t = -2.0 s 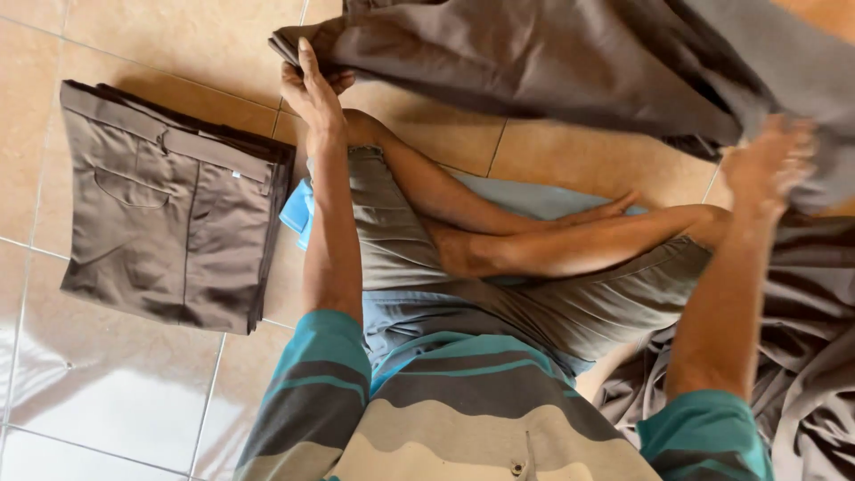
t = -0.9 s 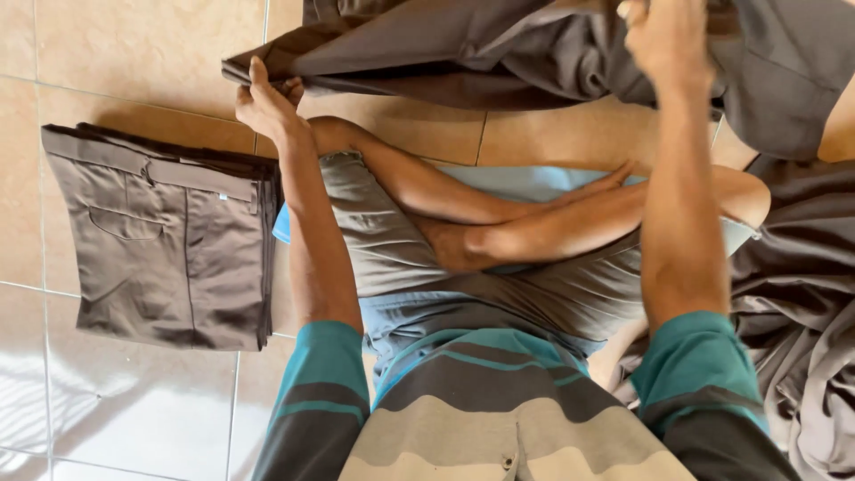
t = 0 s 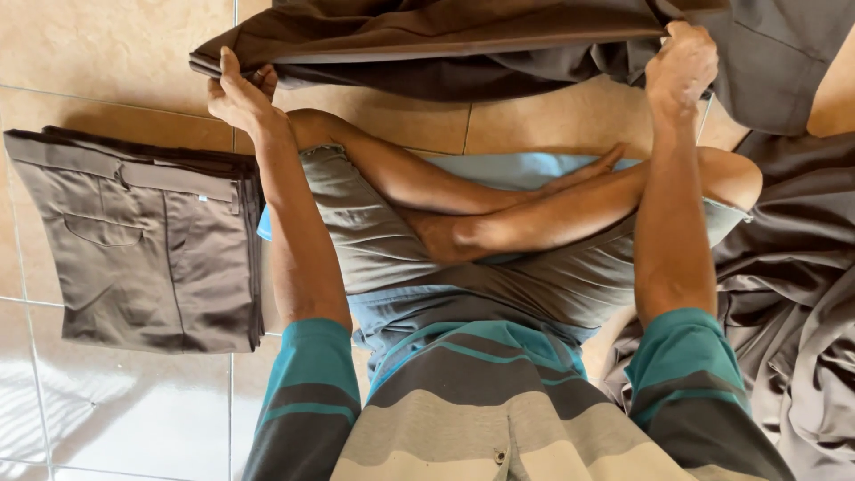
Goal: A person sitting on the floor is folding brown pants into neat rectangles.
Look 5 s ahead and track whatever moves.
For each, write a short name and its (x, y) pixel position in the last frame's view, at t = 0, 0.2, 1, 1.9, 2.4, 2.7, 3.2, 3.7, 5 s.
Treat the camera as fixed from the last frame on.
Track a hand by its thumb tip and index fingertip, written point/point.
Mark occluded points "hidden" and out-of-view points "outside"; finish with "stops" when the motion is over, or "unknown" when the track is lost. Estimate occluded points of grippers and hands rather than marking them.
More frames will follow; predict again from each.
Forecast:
brown pants: (514, 47) (497, 43) (493, 45) (517, 47) (534, 41) (528, 16) (448, 13) (439, 39) (462, 32)
left hand: (223, 54)/(235, 67) (217, 59)/(225, 68) (216, 62)/(224, 69) (231, 53)/(246, 61) (514, 105)/(512, 68) (474, 44)/(494, 39) outside (277, 60)/(276, 51) (269, 77)/(273, 64)
right hand: (672, 54)/(669, 30) (579, 88)/(582, 65) (537, 88)/(525, 87) (570, 101)/(566, 112) (567, 80)/(559, 90) (568, 52)/(565, 50) (512, 51)/(545, 47) (560, 115)/(576, 58) (675, 34)/(663, 20)

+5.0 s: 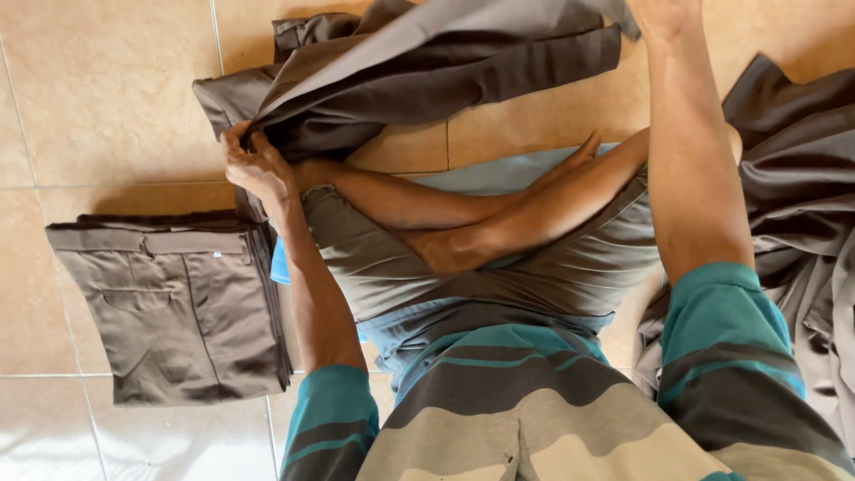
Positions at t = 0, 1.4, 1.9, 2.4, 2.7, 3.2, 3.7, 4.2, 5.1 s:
brown pants: (414, 64) (391, 67) (280, 32) (389, 62) (397, 54) (389, 62) (391, 69) (393, 68) (395, 59)
left hand: (250, 138)/(251, 127) (249, 139)/(248, 125) outside (239, 160)/(242, 141) (321, 105)/(314, 91) (336, 68)/(336, 61) (366, 26)/(371, 17) outside (402, 69)/(393, 45)
right hand: (618, 23)/(604, 13) outside/(762, 7) outside (628, 92)/(619, 95) (584, 69)/(607, 67) (616, 61)/(637, 60) (620, 66)/(641, 59) (617, 68)/(641, 61) (618, 62)/(632, 65)

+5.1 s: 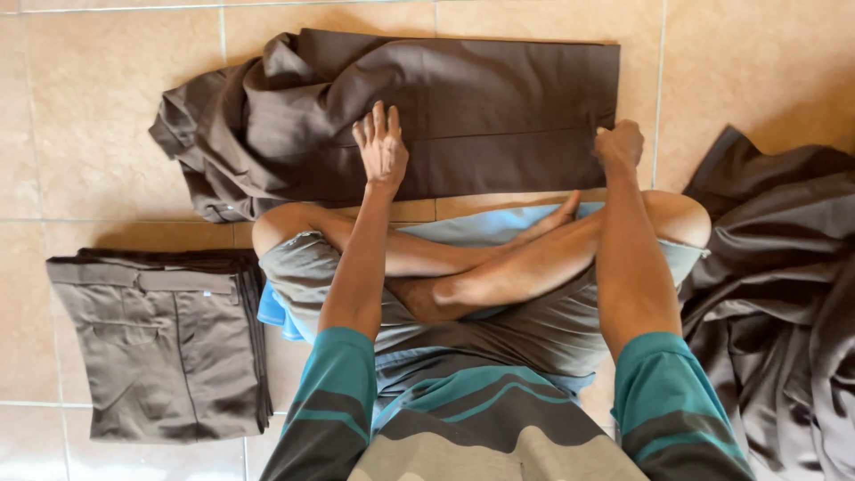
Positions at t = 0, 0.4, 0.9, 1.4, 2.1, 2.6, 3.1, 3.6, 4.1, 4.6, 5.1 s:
brown pants: (394, 118) (398, 118) (391, 120) (384, 127) (330, 129) (349, 126) (438, 126) (416, 139) (411, 142) (419, 138) (420, 135)
left hand: (399, 127)/(392, 106) (369, 69)/(366, 45) (433, 128)/(414, 97) (447, 195)/(444, 169) (462, 194)/(464, 189) (479, 202)/(479, 186) (426, 175)/(422, 171) (334, 176)/(325, 173) (275, 187)/(274, 214) (277, 166)/(274, 168) (277, 166)/(274, 176)
right hand: (602, 127)/(615, 131) (605, 142)/(616, 134) (605, 123)/(616, 134) (619, 105)/(626, 105) (435, 117)/(439, 106) (511, 129)/(524, 120) (630, 145)/(646, 143) (592, 130)/(619, 105) (467, 205)/(469, 171) (471, 206)/(471, 173) (466, 199)/(470, 170)

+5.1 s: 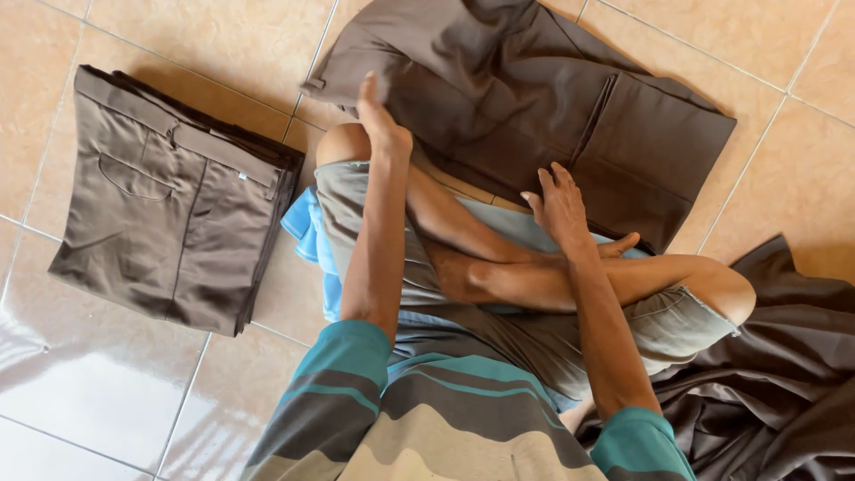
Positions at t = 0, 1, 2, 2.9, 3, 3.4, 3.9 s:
brown pants: (521, 114) (479, 92) (470, 86) (484, 81) (486, 79) (490, 75) (491, 72)
left hand: (375, 79)/(363, 88) (435, 134)/(424, 79) (484, 147)/(479, 97) (518, 179)/(527, 143) stops
right hand: (527, 194)/(542, 169) (601, 171)/(622, 163) (618, 202)/(638, 186) (620, 81)/(644, 60) (623, 69)/(638, 60) (628, 58)/(626, 59) (603, 48)/(605, 54)

